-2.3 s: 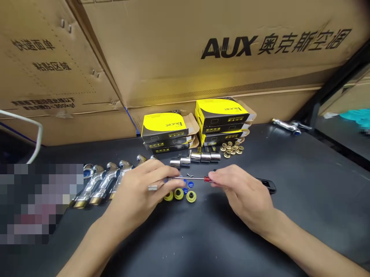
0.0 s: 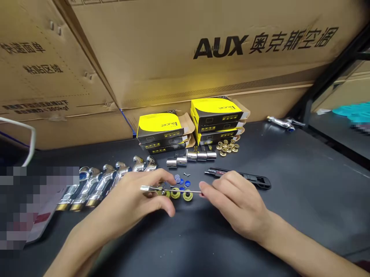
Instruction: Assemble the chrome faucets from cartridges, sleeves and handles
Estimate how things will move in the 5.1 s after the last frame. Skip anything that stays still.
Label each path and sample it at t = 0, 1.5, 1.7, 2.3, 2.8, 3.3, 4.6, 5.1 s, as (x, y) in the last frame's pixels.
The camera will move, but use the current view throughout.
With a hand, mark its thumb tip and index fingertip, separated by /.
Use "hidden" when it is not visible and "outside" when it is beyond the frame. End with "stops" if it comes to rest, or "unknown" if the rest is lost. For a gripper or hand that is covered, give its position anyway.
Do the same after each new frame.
red and blue handled screwdriver: (200, 192) (202, 190) (197, 190) (192, 189) (193, 192) (197, 188) (189, 186) (201, 184)
chrome faucet lever handle: (153, 190) (176, 201) (171, 199) (160, 199) (174, 210) (160, 196) (155, 182) (154, 182)
left hand: (172, 197)/(171, 198) (186, 194)/(188, 180) (185, 193)/(185, 179) (181, 198)/(181, 180) (180, 190)/(186, 179) (181, 192)/(186, 175) (169, 189)/(176, 179) (168, 186)/(174, 178)
right hand: (208, 191)/(200, 189) (199, 184)/(212, 215) (196, 188)/(214, 212) (194, 187)/(202, 205) (190, 190)/(217, 223) (192, 190)/(209, 199) (188, 189)/(200, 194) (214, 195)/(210, 199)

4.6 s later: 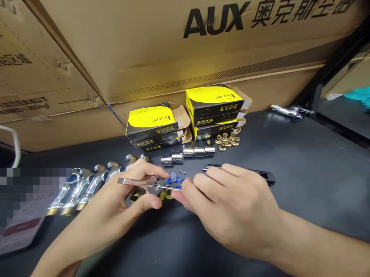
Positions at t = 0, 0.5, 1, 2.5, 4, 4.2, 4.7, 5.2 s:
red and blue handled screwdriver: (180, 189) (194, 186) (186, 192) (183, 199) (193, 201) (193, 199) (192, 196) (190, 193)
chrome faucet lever handle: (143, 185) (140, 188) (138, 190) (156, 226) (148, 207) (145, 206) (156, 211) (147, 196)
left hand: (159, 192)/(167, 181) (157, 190)/(164, 181) (157, 187)/(164, 182) (159, 188)/(170, 183) (163, 196)/(174, 195) (163, 194)/(171, 198) (168, 193)/(177, 193) (162, 194)/(171, 191)
right hand: (179, 194)/(194, 198) (209, 200)/(205, 204) (193, 199)/(201, 213) (181, 194)/(210, 242) (191, 205)/(208, 214) (189, 206)/(201, 200) (194, 194)/(216, 218) (191, 198)/(195, 191)

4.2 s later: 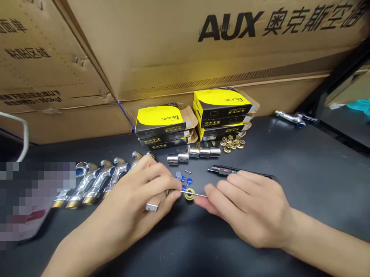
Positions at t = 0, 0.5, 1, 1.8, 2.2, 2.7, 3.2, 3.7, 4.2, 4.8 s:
red and blue handled screwdriver: (203, 196) (201, 193) (200, 190) (193, 178) (193, 175) (193, 177) (210, 187) (211, 194) (211, 180) (203, 175)
chrome faucet lever handle: (156, 201) (168, 206) (158, 192) (162, 183) (168, 186) (171, 187) (171, 198) (167, 196) (164, 189) (162, 180)
left hand: (173, 190)/(181, 194) (179, 190)/(188, 190) (173, 190)/(180, 188) (175, 180)/(176, 183) (175, 183)/(177, 164) (176, 184)/(183, 182) (179, 184)/(186, 184) (180, 193)/(185, 196) (178, 185)/(185, 180) (180, 184)/(182, 174)
right hand: (200, 202)/(210, 198) (204, 191)/(225, 217) (201, 195)/(205, 189) (195, 181)/(202, 185) (200, 177)/(197, 178) (200, 177)/(199, 180) (207, 173)/(219, 211) (207, 202)/(217, 202) (211, 184)/(216, 187) (206, 176)/(205, 177)

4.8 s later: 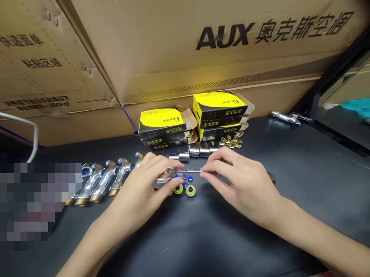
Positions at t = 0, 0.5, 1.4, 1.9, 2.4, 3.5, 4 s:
red and blue handled screwdriver: (202, 172) (206, 171) (213, 167) (213, 179) hidden (217, 188) (217, 188)
chrome faucet lever handle: (164, 177) (166, 175) (178, 165) (164, 161) (200, 168) (202, 161) (164, 161)
left hand: (181, 180)/(183, 171) (181, 176)/(182, 168) (185, 168)/(184, 166) (170, 168)/(172, 149) (162, 170)/(177, 145) (146, 205)/(141, 192) (150, 207)/(140, 192)
right hand: (205, 173)/(204, 174) (205, 171)/(205, 172) (217, 168)/(218, 171) (217, 179)/(219, 178) (202, 171)/(196, 173) (199, 168)/(195, 157) (160, 166)/(161, 157)

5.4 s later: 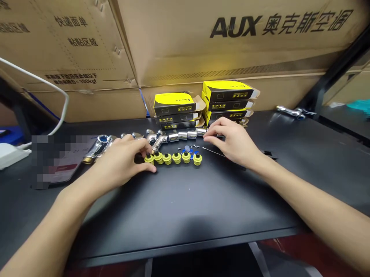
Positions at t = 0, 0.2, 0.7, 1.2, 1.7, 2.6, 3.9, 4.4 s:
left hand: (157, 168)/(148, 156) (163, 168)/(155, 152) (162, 160)/(161, 155) (153, 144)/(150, 142) (141, 138)/(141, 140) unknown
right hand: (205, 138)/(206, 141) (203, 137)/(206, 140) (202, 140)/(202, 142) (202, 140)/(202, 142) (204, 138)/(204, 139) (210, 131)/(210, 131) (267, 91)/(212, 102) (229, 111)/(206, 118)

